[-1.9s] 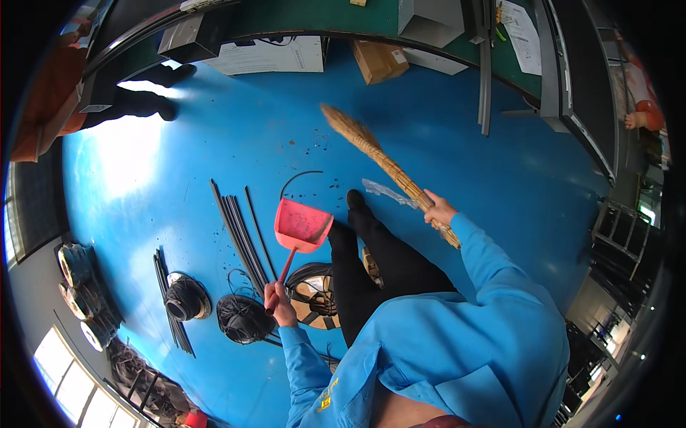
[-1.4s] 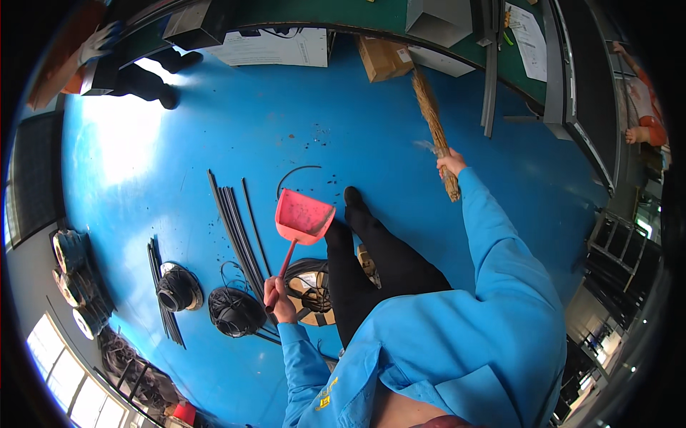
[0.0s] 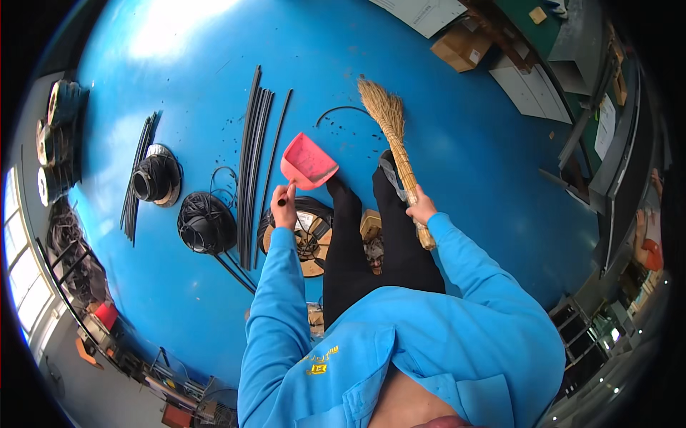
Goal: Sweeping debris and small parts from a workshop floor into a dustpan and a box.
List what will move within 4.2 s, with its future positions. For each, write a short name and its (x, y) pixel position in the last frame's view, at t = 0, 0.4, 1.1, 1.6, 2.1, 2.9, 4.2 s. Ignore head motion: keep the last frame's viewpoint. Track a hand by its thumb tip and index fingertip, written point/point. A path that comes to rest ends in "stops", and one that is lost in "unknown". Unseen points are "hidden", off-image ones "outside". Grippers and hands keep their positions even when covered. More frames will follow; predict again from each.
straw broom: (399, 153) (415, 138) (377, 171) (374, 133) (415, 179) (368, 190) (367, 199)
pink long-handled dustpan: (308, 164) (305, 156) (307, 141) (296, 153) (299, 150) (303, 149) (292, 156)
short curved black strip: (340, 107) (340, 107) (316, 131) (311, 144) (315, 141) (319, 138) (313, 142)
left hand: (292, 187)/(292, 194) (296, 167)/(294, 173) (309, 152)/(305, 158) (290, 167)/(288, 174) (295, 168)/(291, 176) (305, 164)/(299, 169) (296, 173)/(291, 177)
right hand: (413, 212)/(420, 186) (424, 196)/(431, 168) (416, 237)/(416, 203) (412, 185)/(404, 159) (437, 246)/(442, 214) (381, 248)/(390, 223) (404, 260)/(404, 227)

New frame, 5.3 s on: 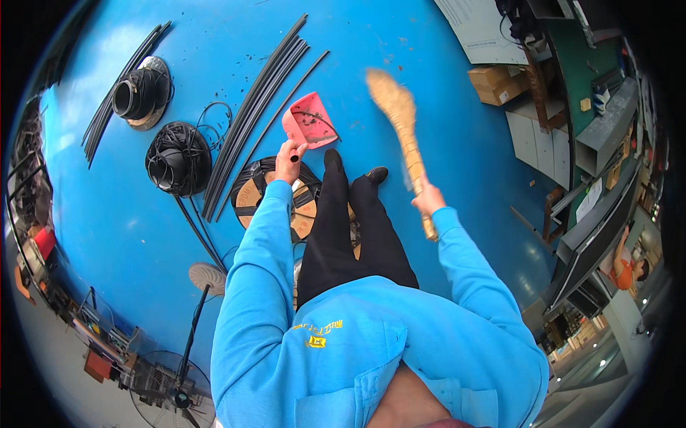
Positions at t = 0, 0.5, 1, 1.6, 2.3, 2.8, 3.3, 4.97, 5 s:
straw broom: (408, 148) (400, 123) (412, 132) (406, 145) (418, 165) (443, 150) (438, 136) (426, 157) (427, 162)
pink long-handled dustpan: (310, 122) (308, 128) (311, 133) (326, 169) (344, 197) (354, 220) (367, 304) (381, 281) (384, 281)
short curved black strip: (315, 118) (311, 119) (306, 129) (319, 166) (340, 196) (350, 213) (361, 301) hidden hidden
left hand: (306, 146)/(300, 150) (298, 152)/(297, 159) (300, 151)/(304, 159) (329, 180)/(333, 187) (357, 199)/(361, 206) (367, 256)/(372, 257) (385, 334)/(392, 331) (351, 285)/(350, 285) (355, 287)/(353, 288)
right hand: (418, 204)/(424, 177) (434, 180)/(427, 147) (474, 166)/(453, 139) (461, 163)/(438, 142) (473, 178)/(451, 159) (522, 173)/(495, 145) (505, 146)/(478, 121) (487, 146)/(458, 133) (483, 153)/(456, 141)

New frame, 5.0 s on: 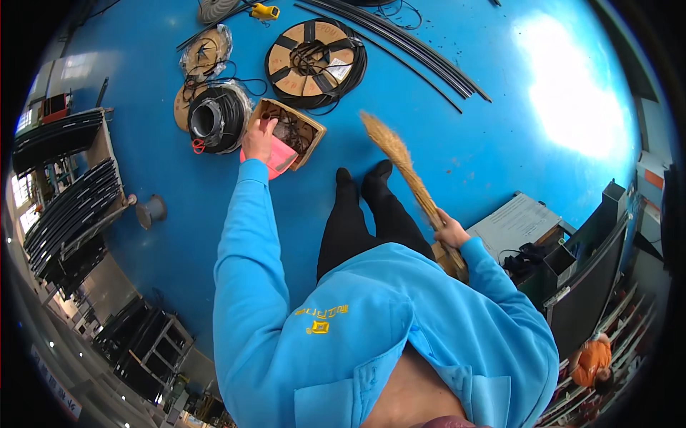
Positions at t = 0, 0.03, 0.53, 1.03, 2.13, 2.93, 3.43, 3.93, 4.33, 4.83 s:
straw broom: (414, 184) (410, 185) (383, 188) (407, 153) (486, 201) (558, 85) (568, 38) (568, 20) outside outside
pink long-handled dustpan: (277, 156) (276, 160) (273, 165) (298, 152) (397, 80) (447, 22) (468, 17) (496, 11) outside (545, 7)
left hand: (275, 118)/(266, 121) (272, 123)/(262, 126) (248, 143)/(246, 152) (245, 133)/(246, 145) (363, 35)/(356, 46) outside/(396, 2) outside/(427, 1) outside outside/(504, 2) (598, 47)/(595, 50)
right hand: (440, 237)/(441, 210) (434, 235)/(433, 209) (408, 216)/(400, 207) (420, 183)/(412, 178) (489, 201)/(484, 198) (563, 113)/(559, 107) (578, 66)/(574, 61) (585, 49)/(579, 45) (579, 9)/(570, 2) outside

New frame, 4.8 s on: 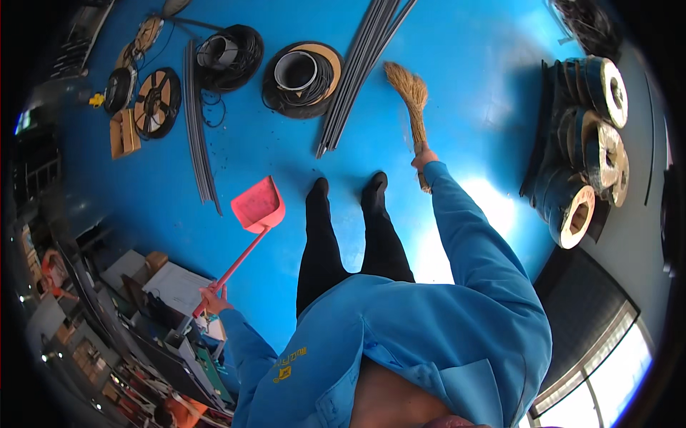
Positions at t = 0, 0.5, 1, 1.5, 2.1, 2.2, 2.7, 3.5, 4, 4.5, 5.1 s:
straw broom: (416, 120) (413, 185) (433, 167) (336, 249) (319, 194) (310, 203) (285, 149) (291, 170) (342, 163) (377, 134) (362, 143)
pink long-handled dustpan: (258, 207) (295, 263) (314, 273) (309, 287) (314, 295) (315, 297) (307, 275) (295, 271) (293, 269) (296, 265) (289, 265)
left hand: (198, 286)/(208, 284) (250, 327)/(259, 323) (272, 337)/(282, 336) (288, 343)/(295, 339) (303, 356)/(311, 354) (303, 356)/(311, 353) (302, 360)/(309, 357) (286, 351)/(293, 348) (282, 343)/(290, 339) (274, 335)/(282, 330) (286, 343)/(294, 337)
right hand: (414, 167)/(423, 144) (445, 236)/(444, 210) (432, 216)/(439, 196) (382, 276)/(371, 253) (355, 223)/(348, 200) (352, 224)/(344, 202) (320, 174)/(307, 152) (342, 194)/(330, 171) (400, 193)/(383, 166) (413, 173)/(408, 147) (414, 172)/(399, 148)

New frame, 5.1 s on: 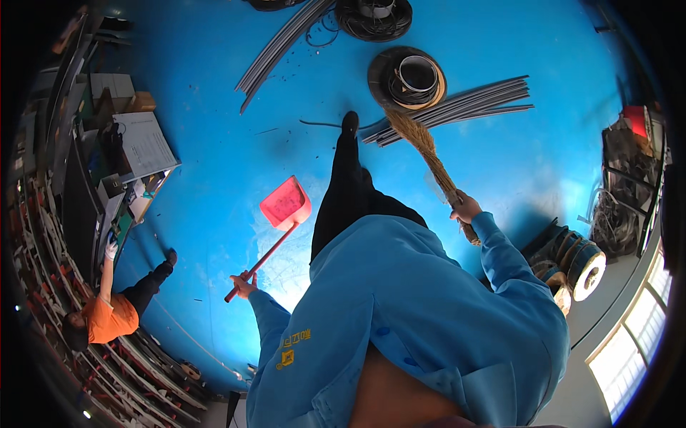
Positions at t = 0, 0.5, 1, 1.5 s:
straw broom: (435, 167) (409, 173) (396, 147) (390, 162)
pink long-handled dustpan: (286, 204) (297, 236) (289, 221) (287, 213)
left hand: (227, 274)/(237, 273) (241, 276)/(251, 276) (239, 299)/(248, 296) (224, 260)/(235, 260)
right hand: (454, 215)/(454, 192) (437, 201)/(431, 191) (421, 160)/(415, 168) (416, 180)/(410, 180)

